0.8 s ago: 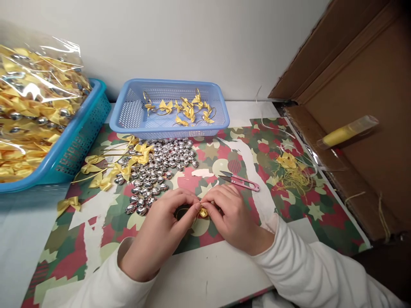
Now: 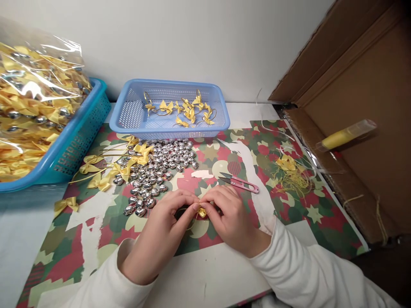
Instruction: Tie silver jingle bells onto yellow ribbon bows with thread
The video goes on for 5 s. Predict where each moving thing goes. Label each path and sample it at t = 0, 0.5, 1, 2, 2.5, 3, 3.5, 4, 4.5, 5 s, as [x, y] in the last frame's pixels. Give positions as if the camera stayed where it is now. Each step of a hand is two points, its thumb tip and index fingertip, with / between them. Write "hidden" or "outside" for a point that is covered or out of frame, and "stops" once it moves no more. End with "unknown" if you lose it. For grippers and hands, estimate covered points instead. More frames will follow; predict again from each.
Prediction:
left hand: [200, 203]/[202, 212] [198, 204]/[202, 212] [194, 210]/[196, 209] [199, 211]/[198, 212] [197, 208]/[198, 214] stops

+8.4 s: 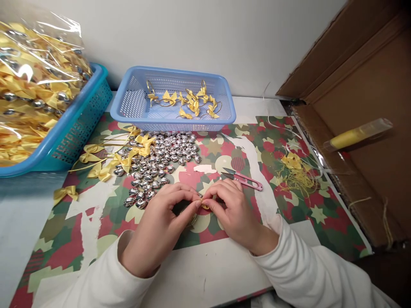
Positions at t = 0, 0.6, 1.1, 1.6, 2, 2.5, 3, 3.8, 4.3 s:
yellow ribbon bow with silver bell and thread loop: [205, 205] [205, 207] [204, 207] [205, 209] [206, 211] [205, 212] [205, 218] stops
right hand: [203, 197]/[206, 205] [207, 196]/[207, 205] [207, 197]/[207, 207] [208, 198]/[209, 208] [209, 199]/[210, 209] [209, 201]/[209, 211] [210, 203]/[210, 213] [210, 202]/[211, 212] [208, 206]/[207, 213]

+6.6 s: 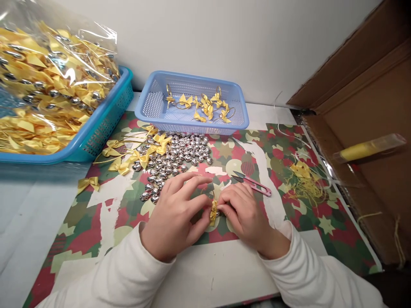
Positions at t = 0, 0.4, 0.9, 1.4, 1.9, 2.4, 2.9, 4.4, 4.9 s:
left hand: [208, 204]/[212, 207] [211, 204]/[214, 209] [207, 204]/[211, 209] [209, 205]/[215, 212] [204, 203]/[208, 210] [210, 207]/[216, 211] [205, 206]/[208, 212] stops
right hand: [222, 201]/[222, 211] [222, 201]/[222, 211] [221, 204]/[221, 213] [223, 204]/[221, 214] [222, 205]/[219, 214] [222, 204]/[220, 213] [222, 200]/[221, 210] [222, 195]/[222, 204] [215, 203]/[212, 208]

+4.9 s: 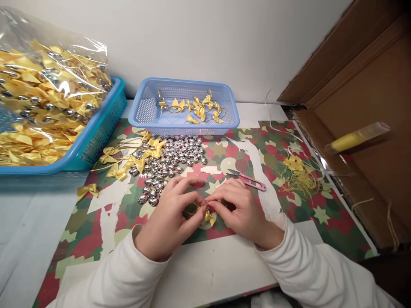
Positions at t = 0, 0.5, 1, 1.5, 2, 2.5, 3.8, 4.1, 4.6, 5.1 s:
pink thread snips: [247, 180] [247, 180] [247, 180] [247, 180] [243, 180] [229, 202] [225, 204] [230, 194] [234, 193] [275, 173]
left hand: [204, 205]/[205, 213] [203, 206]/[204, 216] [204, 211]/[209, 208] [207, 200]/[209, 209] [197, 196]/[196, 187] [203, 210]/[202, 207] [202, 209]/[201, 209] [202, 211]/[200, 213] [203, 210]/[196, 218] [194, 195]/[192, 205]
right hand: [211, 201]/[208, 206] [216, 199]/[214, 210] [214, 198]/[212, 205] [218, 192]/[215, 188] [239, 182]/[243, 180] [229, 200]/[233, 207] [224, 202]/[228, 211] [223, 197]/[220, 188] [231, 189]/[227, 186] [271, 173]/[273, 171]

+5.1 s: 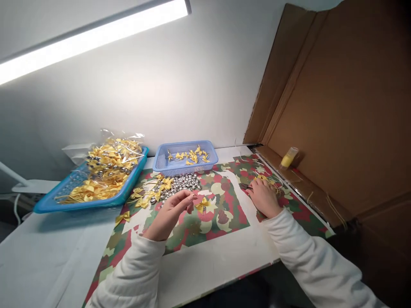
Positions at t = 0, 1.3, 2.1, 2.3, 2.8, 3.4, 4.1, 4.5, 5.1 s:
yellow ribbon bow with silver bell and thread loop: [203, 204] [202, 199] [199, 202] [199, 202] [200, 204] [200, 207] [200, 205] [200, 207] [202, 215]
left hand: [194, 195]/[194, 204] [203, 213]/[203, 213] [196, 209]/[198, 216] [197, 209]/[198, 217] [198, 207]/[199, 213] [198, 207]/[198, 217] [198, 204]/[196, 217] [199, 205]/[196, 211] [205, 207]/[200, 212]
right hand: [248, 189]/[250, 188] [205, 201]/[207, 211] [203, 205]/[205, 212] [204, 205]/[205, 212] [205, 203]/[208, 211] [205, 205]/[209, 213] [208, 200]/[209, 205] [203, 203]/[208, 213] [203, 207]/[208, 216]

